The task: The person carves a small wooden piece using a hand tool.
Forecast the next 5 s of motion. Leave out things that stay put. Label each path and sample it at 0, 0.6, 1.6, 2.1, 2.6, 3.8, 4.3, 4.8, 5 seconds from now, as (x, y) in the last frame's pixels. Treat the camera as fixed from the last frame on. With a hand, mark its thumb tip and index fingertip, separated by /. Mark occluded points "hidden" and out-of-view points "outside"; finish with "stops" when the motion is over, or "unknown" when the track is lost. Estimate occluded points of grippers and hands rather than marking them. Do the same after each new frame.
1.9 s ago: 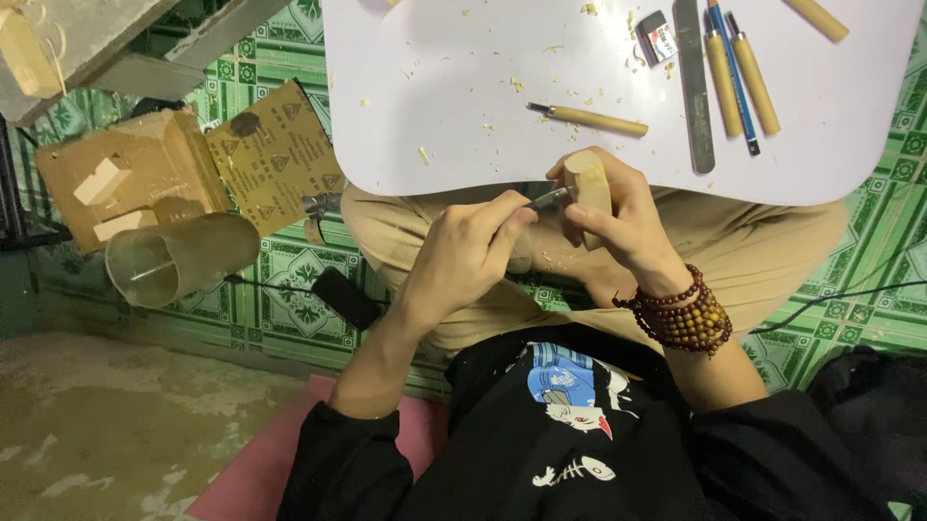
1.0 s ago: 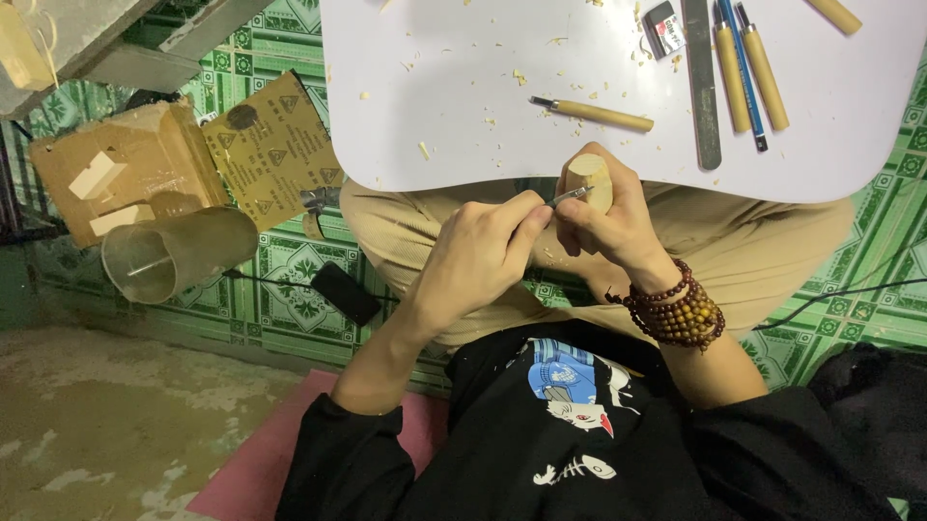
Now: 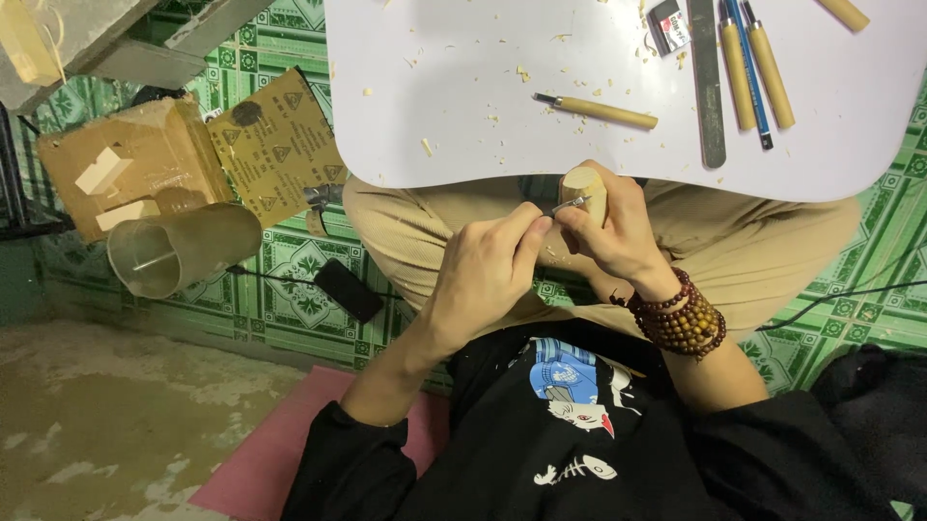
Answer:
metal carving knife: (558, 208) (551, 213) (548, 207) (547, 209) (545, 213) (543, 208) stops
right hand: (552, 209)/(564, 215) (549, 215)/(566, 175) (543, 209)/(558, 193) (541, 211)/(555, 212) (534, 217)/(551, 170) (538, 211)/(558, 169) (540, 208)/(558, 177) (543, 201)/(559, 202) (543, 205)/(565, 183)

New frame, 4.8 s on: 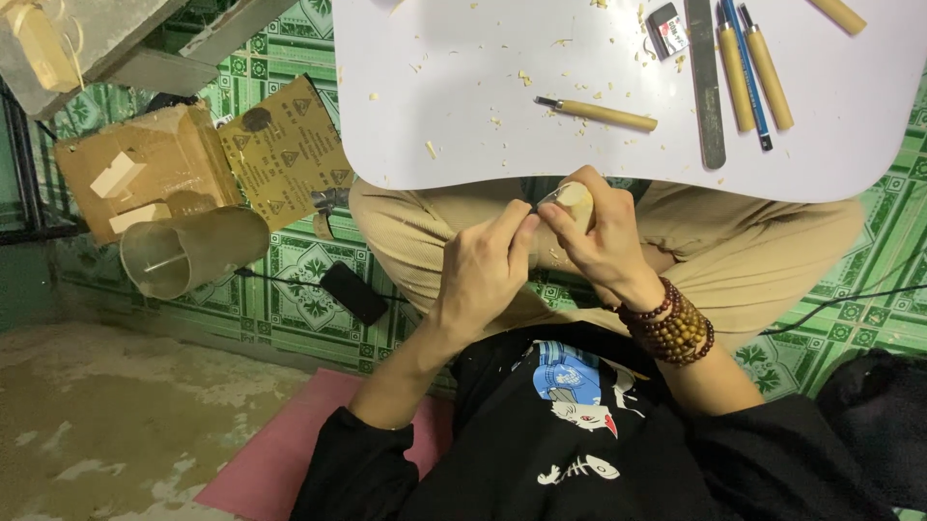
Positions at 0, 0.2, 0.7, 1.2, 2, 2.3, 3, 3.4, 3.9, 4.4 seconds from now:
metal carving knife: (540, 204) (543, 208) (546, 208) (539, 199) (553, 212) stops
right hand: (544, 204)/(561, 205) (545, 208)/(566, 187) (541, 215)/(564, 184) (544, 205)/(561, 202) (546, 213)/(562, 186) (545, 210)/(558, 203) (544, 215)/(555, 204) (548, 218)/(554, 188) (550, 214)/(556, 174) (551, 213)/(559, 196)

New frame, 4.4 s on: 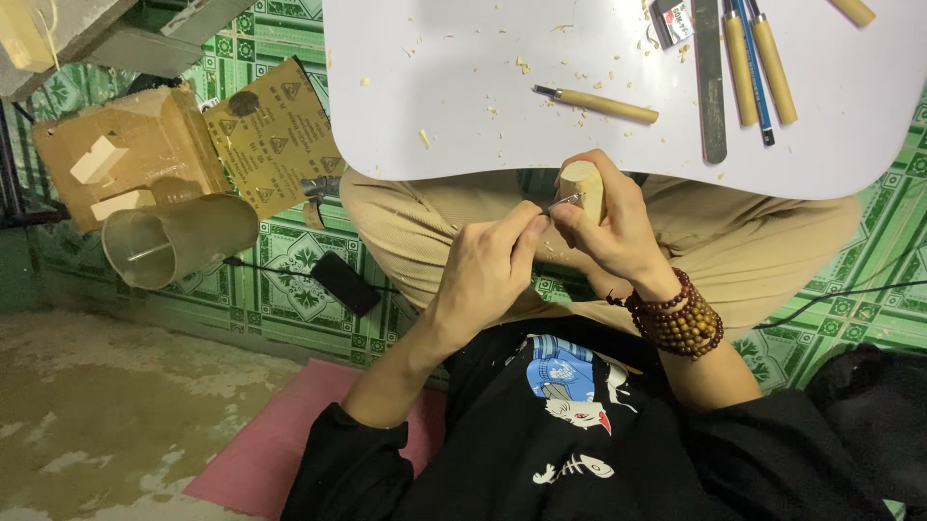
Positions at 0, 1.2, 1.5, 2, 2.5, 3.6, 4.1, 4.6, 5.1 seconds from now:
small pale wooden block: (582, 190) (582, 194) (580, 198) (591, 171) (593, 175) (674, 184) (700, 194) (685, 190) (593, 182)
metal carving knife: (555, 204) (555, 214) (552, 209) (548, 191) (554, 193) (633, 180) (678, 181) (644, 181) (561, 197)
left hand: (541, 222)/(538, 234) (543, 229)/(545, 240) (542, 223)/(540, 234) (537, 203)/(542, 222) (543, 203)/(550, 220) (619, 191)/(621, 193) (660, 193)/(643, 197) (630, 196)/(624, 198) (551, 216)/(559, 208)
right hand: (549, 204)/(558, 187) (550, 211)/(552, 190) (554, 199)/(556, 202) (573, 178)/(573, 153) (578, 172)/(561, 161) (681, 159)/(656, 130) (717, 173)/(707, 129) (673, 178)/(683, 134) (568, 198)/(582, 135)

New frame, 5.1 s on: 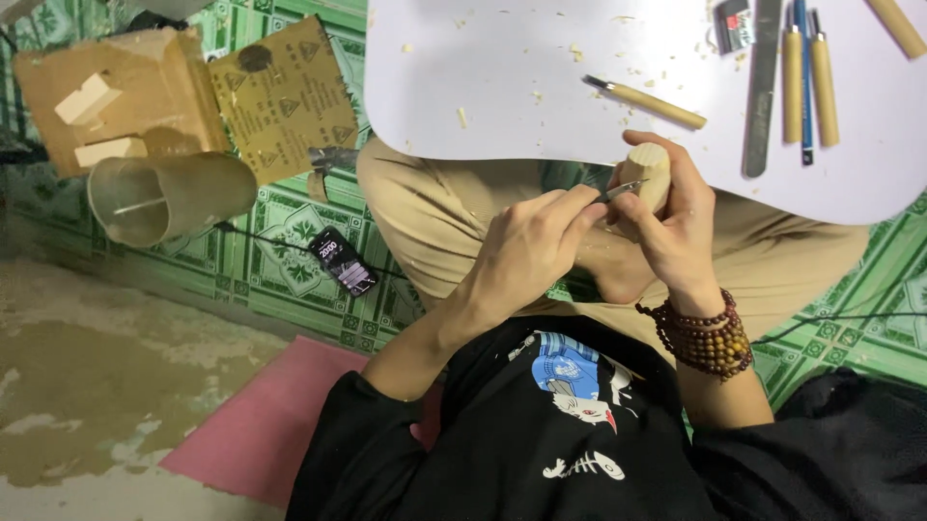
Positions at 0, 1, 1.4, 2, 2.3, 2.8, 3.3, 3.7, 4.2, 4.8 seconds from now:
small pale wooden block: (643, 182) (630, 192) (628, 199) (624, 205) (629, 208) (633, 196) (630, 202) stops
metal carving knife: (610, 194) (605, 212) (606, 214) (602, 217) (599, 211) (602, 209) (600, 210) (596, 208) (604, 213) (592, 211)
left hand: (600, 213)/(604, 206) (590, 229)/(592, 236) (588, 228)/(592, 239) (588, 228)/(594, 235) (587, 224)/(590, 233) (586, 220)/(584, 235) (587, 222)/(584, 234) (581, 222)/(584, 230) (589, 225)/(586, 235) (573, 223)/(572, 238)
right hand: (617, 196)/(634, 134) (599, 216)/(609, 169) (601, 216)/(608, 180) (594, 229)/(628, 170) (614, 211)/(618, 179) (592, 213)/(615, 159) (595, 209)/(610, 182) (585, 216)/(613, 186) (597, 216)/(606, 169) (616, 216)/(604, 171)

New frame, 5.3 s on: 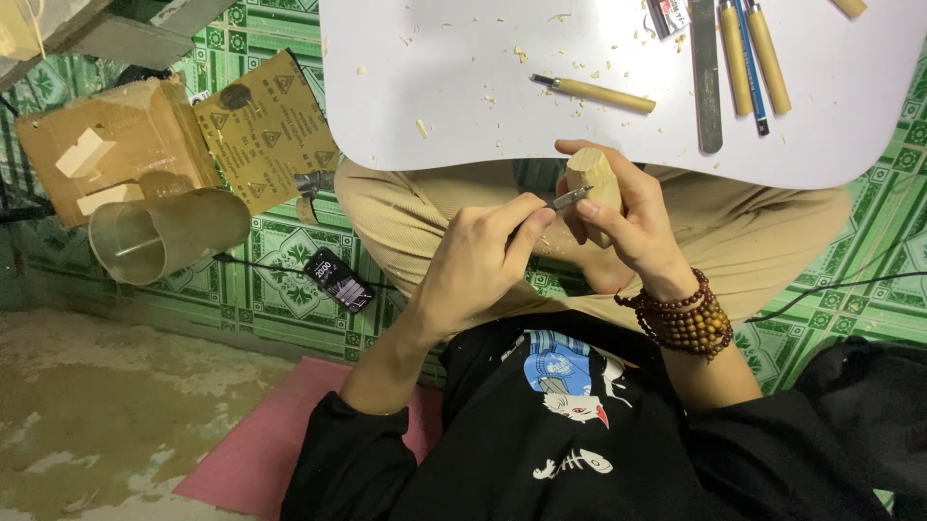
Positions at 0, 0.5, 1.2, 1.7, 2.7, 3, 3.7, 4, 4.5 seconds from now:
small pale wooden block: (595, 190) (591, 184) (590, 186) (591, 188) (606, 173) (601, 177) (602, 176) (601, 186) (612, 191)
metal carving knife: (562, 201) (562, 199) (563, 203) (562, 200) (585, 192) (586, 190) (581, 192) (581, 193) (581, 207)
left hand: (546, 213)/(547, 228) (548, 213)/(551, 222) (546, 217)/(548, 232) (550, 215)/(553, 228) (574, 206)/(572, 222) (580, 199)/(578, 213) (570, 205)/(567, 222) (568, 207)/(570, 223) (566, 216)/(562, 234)
right hand: (580, 203)/(562, 150) (563, 201)/(563, 165) (560, 206)/(567, 156) (564, 199)/(569, 169) (576, 198)/(588, 135) (578, 193)/(573, 139) (578, 187)/(578, 143) (577, 194)/(569, 170) (578, 210)/(573, 166)

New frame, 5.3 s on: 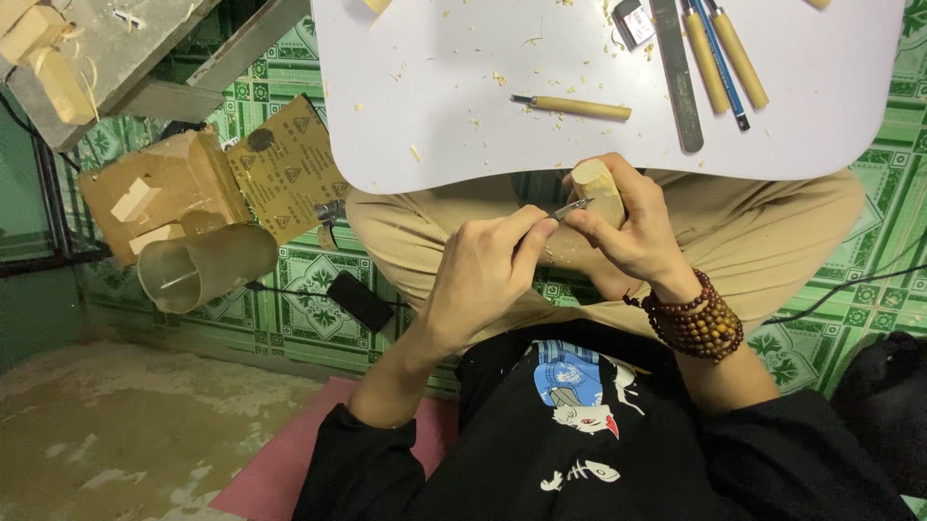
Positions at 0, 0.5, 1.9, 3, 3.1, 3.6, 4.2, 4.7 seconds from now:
small pale wooden block: (597, 192) (589, 200) (579, 194) stops
left hand: (547, 224)/(546, 240) (544, 225)/(543, 232) (535, 221)/(525, 242) (533, 214)/(528, 238) stops
right hand: (565, 208)/(571, 175) (560, 205)/(571, 213) (548, 210)/(560, 176) (551, 219)/(564, 172) (557, 214)/(568, 175) (552, 206)/(568, 176) (549, 216)/(554, 176) (552, 203)/(561, 169)

